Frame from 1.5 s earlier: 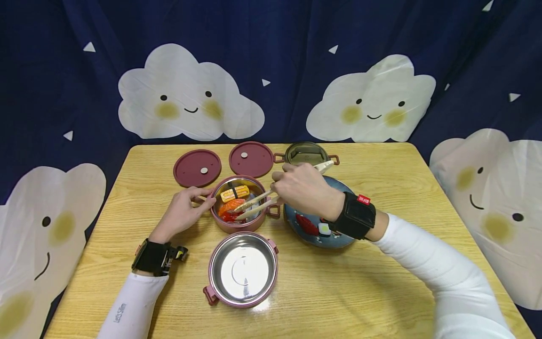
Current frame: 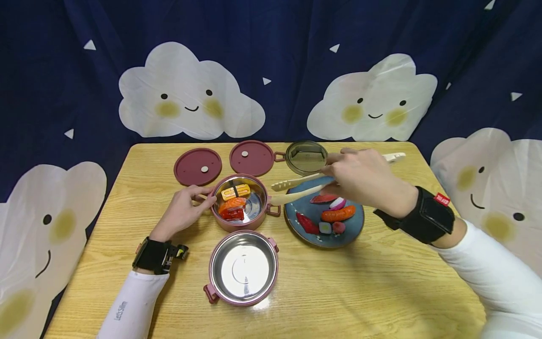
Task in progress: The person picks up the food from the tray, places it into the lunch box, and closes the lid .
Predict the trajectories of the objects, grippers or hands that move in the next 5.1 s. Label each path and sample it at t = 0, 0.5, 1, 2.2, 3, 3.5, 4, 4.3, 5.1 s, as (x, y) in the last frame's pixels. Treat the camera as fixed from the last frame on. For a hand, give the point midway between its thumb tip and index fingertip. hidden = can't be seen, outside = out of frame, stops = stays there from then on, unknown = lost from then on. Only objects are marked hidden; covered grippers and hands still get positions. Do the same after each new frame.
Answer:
cream tongs: (332, 177) (354, 189) (367, 196) (358, 202) (354, 189) (355, 189) (357, 192) (355, 188) (353, 180)
dark red sushi piece: (308, 224) (308, 224) (308, 224) (304, 219) (302, 214) (304, 211) (304, 211) (303, 210) (302, 205)
right hand: (327, 188) (348, 201) (358, 209) (353, 215) (351, 199) (355, 199) (357, 202) (356, 198) (352, 184)

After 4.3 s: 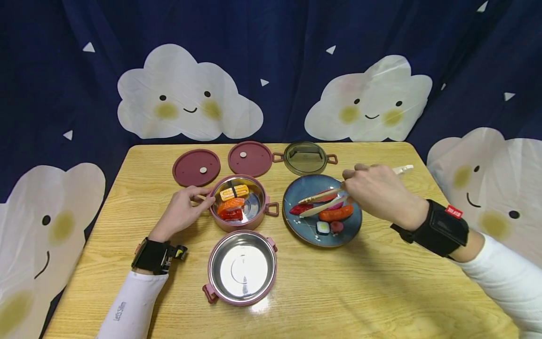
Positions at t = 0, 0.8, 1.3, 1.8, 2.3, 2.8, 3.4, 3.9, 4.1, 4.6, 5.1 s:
cream tongs: (352, 187) (350, 179) (344, 178) (338, 180) (335, 180) (332, 165) (298, 157) (276, 165) (271, 168) (266, 172) (271, 168)
dark red sushi piece: (301, 209) (300, 204) (301, 206) (301, 206) (301, 210) (293, 197) (261, 191) (252, 198) (252, 202) (250, 206) (249, 207)
right hand: (354, 197) (349, 183) (345, 179) (342, 183) (339, 182) (333, 165) (299, 158) (278, 165) (276, 167) (272, 175) (274, 167)

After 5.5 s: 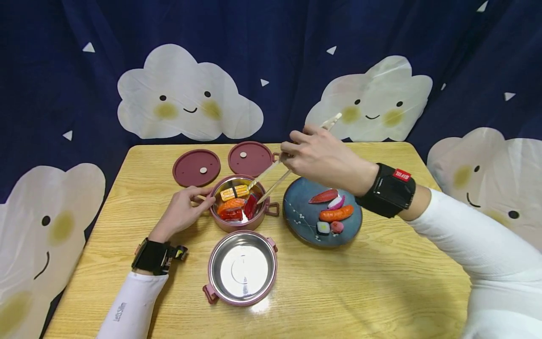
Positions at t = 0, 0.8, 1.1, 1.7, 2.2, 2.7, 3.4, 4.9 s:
cream tongs: (291, 159) (366, 157) (377, 161) (375, 167) (370, 168) (370, 167) (370, 167) (350, 184)
long red tuna sushi: (324, 197) (324, 197) (324, 197) (324, 197) (322, 194) (319, 193) (317, 191) (285, 209)
left hand: (216, 195) (216, 195) (216, 195) (216, 195) (216, 195) (216, 195) (216, 195) (225, 243)
right hand: (292, 159) (361, 164) (372, 169) (371, 176) (368, 175) (367, 173) (367, 172) (347, 187)

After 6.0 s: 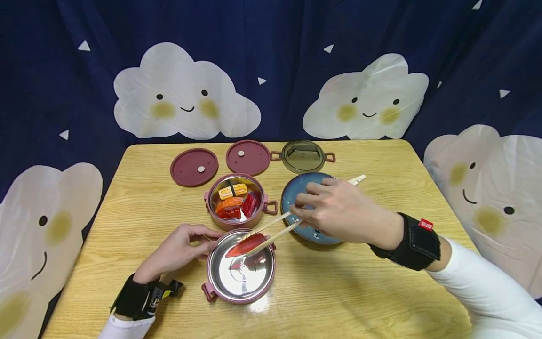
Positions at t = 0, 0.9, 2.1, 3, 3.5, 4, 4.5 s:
cream tongs: (301, 214) (284, 224) (321, 204) (388, 172) (391, 175) (389, 173) (387, 168)
long red tuna sushi: (246, 246) (239, 251) (235, 253) stops
right hand: (297, 217) (282, 224) (317, 207) (381, 181) (386, 184) (385, 181) (382, 175)

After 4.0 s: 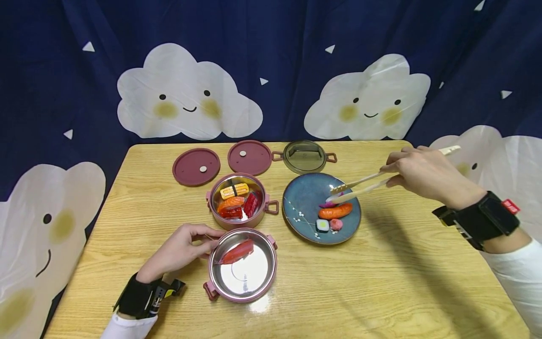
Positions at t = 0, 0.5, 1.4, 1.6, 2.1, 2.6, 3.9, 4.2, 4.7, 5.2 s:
cream tongs: (390, 173) (389, 168) (390, 161) (391, 165) (388, 172) (386, 175) (384, 174) (376, 180) (355, 193) (326, 210)
purple and white sushi piece: (331, 202) (330, 197) (329, 192) (329, 192) (329, 192) (326, 191) (318, 191) (308, 199) (287, 216) (263, 238)
right hand: (387, 181) (383, 175) (384, 168) (385, 172) (383, 178) (382, 182) (377, 180) (367, 185) (350, 195) (327, 210)

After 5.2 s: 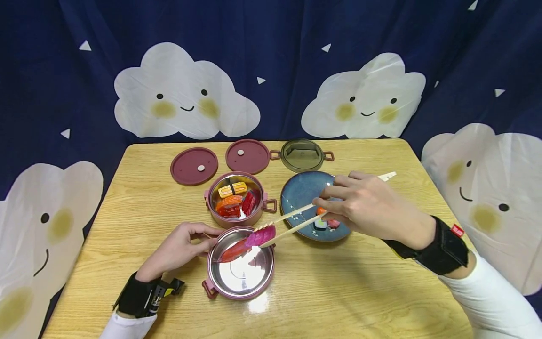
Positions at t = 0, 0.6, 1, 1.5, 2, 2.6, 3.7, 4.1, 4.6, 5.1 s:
cream tongs: (324, 207) (297, 229) (288, 234) (286, 236) (286, 237) (287, 235) (357, 200) (386, 185) (394, 178) (392, 180)
purple and white sushi piece: (261, 235) (244, 259) (239, 266) (237, 268) stops
right hand: (324, 207) (296, 229) (289, 236) (286, 239) (285, 240) (287, 238) (351, 204) (378, 193) (389, 187) (387, 188)

